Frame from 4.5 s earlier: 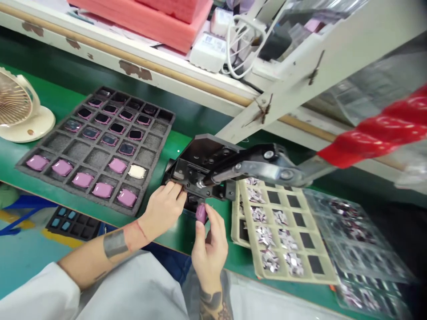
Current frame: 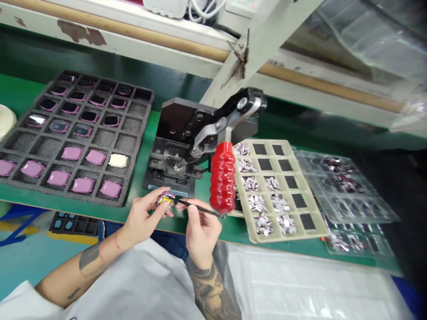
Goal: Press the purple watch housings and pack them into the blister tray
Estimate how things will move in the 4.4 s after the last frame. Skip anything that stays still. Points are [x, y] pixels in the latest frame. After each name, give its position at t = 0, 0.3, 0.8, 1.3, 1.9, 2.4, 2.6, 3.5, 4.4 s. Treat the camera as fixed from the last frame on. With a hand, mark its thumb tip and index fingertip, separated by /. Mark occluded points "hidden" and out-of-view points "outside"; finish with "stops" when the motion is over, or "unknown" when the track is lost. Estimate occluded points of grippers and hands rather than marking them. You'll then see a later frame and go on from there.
black tweezers: [197, 207] [215, 218] [313, 218] [203, 199] stops
purple watch housing: [165, 200] [163, 197] [165, 197] [164, 203] [166, 207] [183, 211] [179, 211] [200, 228] [172, 217]
left hand: [168, 204]/[170, 189] [166, 198]/[166, 185] [164, 200]/[165, 186] [165, 202]/[163, 185] [171, 209]/[170, 203] [185, 213]/[186, 212] [181, 209]/[182, 211] [202, 239]/[203, 216] [179, 220]/[175, 203]
right hand: [189, 208]/[185, 203] [202, 216]/[200, 209] [292, 205]/[299, 199] [265, 187]/[257, 177] [280, 181]/[277, 177] [194, 208]/[188, 203] [179, 220]/[182, 201] outside [199, 248]/[207, 235]

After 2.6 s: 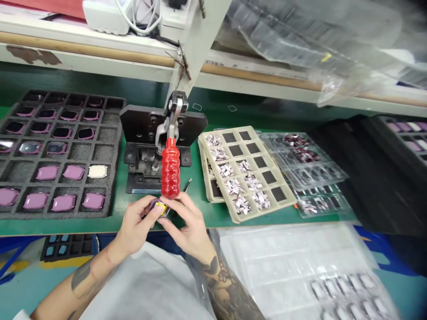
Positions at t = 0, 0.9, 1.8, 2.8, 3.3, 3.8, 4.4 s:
toggle press lever with red grip: [171, 169] [171, 169] [171, 169] [171, 169] [197, 165] [243, 36] [264, 45]
purple watch housing: hidden hidden hidden hidden hidden [135, 173] [158, 180]
purple watch housing: [160, 207] [183, 219] [155, 213] [143, 201] [139, 200] [129, 206] [146, 180]
purple watch back cover: hidden hidden [184, 233] [143, 200] [139, 199] [129, 205] [146, 180]
left hand: [163, 205]/[165, 208] [188, 229]/[185, 208] [161, 216]/[158, 201] [140, 201]/[147, 189] [135, 203]/[142, 188] [133, 217]/[129, 200] [140, 189]/[150, 174]
right hand: [162, 216]/[160, 198] outside [183, 238]/[188, 224] [150, 204]/[148, 189] [163, 195]/[172, 177] [154, 171]/[153, 151] [163, 186]/[156, 173]

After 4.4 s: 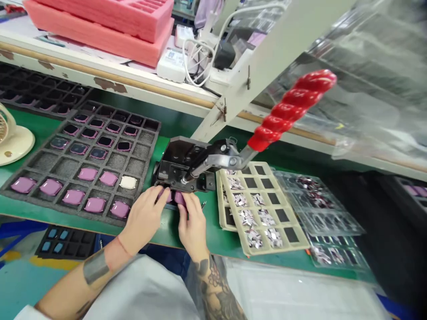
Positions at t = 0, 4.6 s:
black foam compartment tray: [90, 160] [102, 164]
purple watch housing: [179, 197] [25, 166]
right hand: [182, 203]/[177, 190] [141, 168]/[139, 161]

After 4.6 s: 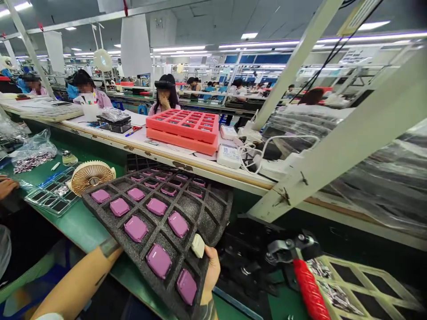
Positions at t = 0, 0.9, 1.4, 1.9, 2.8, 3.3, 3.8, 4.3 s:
black foam compartment tray: [160, 227] [153, 231] [148, 233] [147, 229] [151, 216] [147, 212] stops
purple watch housing: [169, 190] [169, 190] [169, 190] [169, 190] [169, 190] [170, 209] [212, 231] [244, 309]

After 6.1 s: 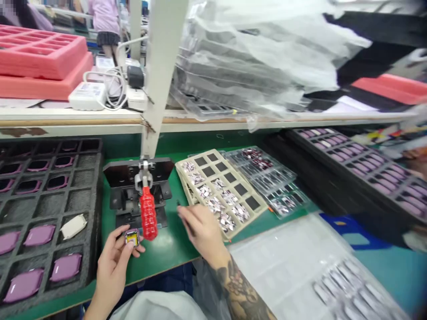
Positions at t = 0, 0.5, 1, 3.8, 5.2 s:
black tweezers: [186, 221] [173, 231] stops
purple watch housing: [131, 237] [135, 242] [136, 243] [157, 244] [137, 243]
purple watch back cover: hidden hidden hidden [188, 263] [138, 241]
left hand: [130, 240]/[128, 228] [136, 244]/[133, 234] [137, 247]/[133, 235] [158, 248]/[152, 231] [136, 241]/[141, 228]
right hand: [185, 213]/[178, 208] [205, 178]/[197, 179] [213, 202]/[208, 199] [189, 280]/[186, 250] [151, 232]/[154, 195]

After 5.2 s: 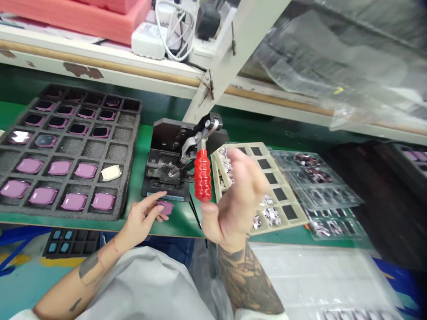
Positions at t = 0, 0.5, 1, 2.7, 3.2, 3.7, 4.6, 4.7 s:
toggle press lever with red grip: [203, 176] [203, 176] [203, 176] [192, 158] [206, 182] stops
purple watch housing: hidden [143, 177] [165, 180] outside hidden hidden [24, 156] [24, 156]
purple watch housing: [164, 208] [162, 224] [159, 222] hidden hidden hidden hidden hidden
purple watch housing: [45, 140] [45, 140] [45, 140] [45, 140] [82, 177] [134, 227] [165, 205] [165, 204]
purple watch back cover: hidden [143, 177] [165, 180] [10, 160] hidden hidden hidden hidden
purple watch back cover: [164, 207] [162, 223] [159, 221] hidden hidden hidden hidden hidden
left hand: [162, 206]/[168, 197] [164, 231]/[164, 219] [160, 230]/[163, 212] [7, 160]/outside unknown
right hand: [197, 201]/[213, 165] [210, 183]/[250, 143] [169, 185]/[159, 177] [163, 186]/[183, 180] [194, 205]/[194, 191] [202, 214]/[198, 204] [180, 209]/[180, 205] [180, 210]/[180, 205]

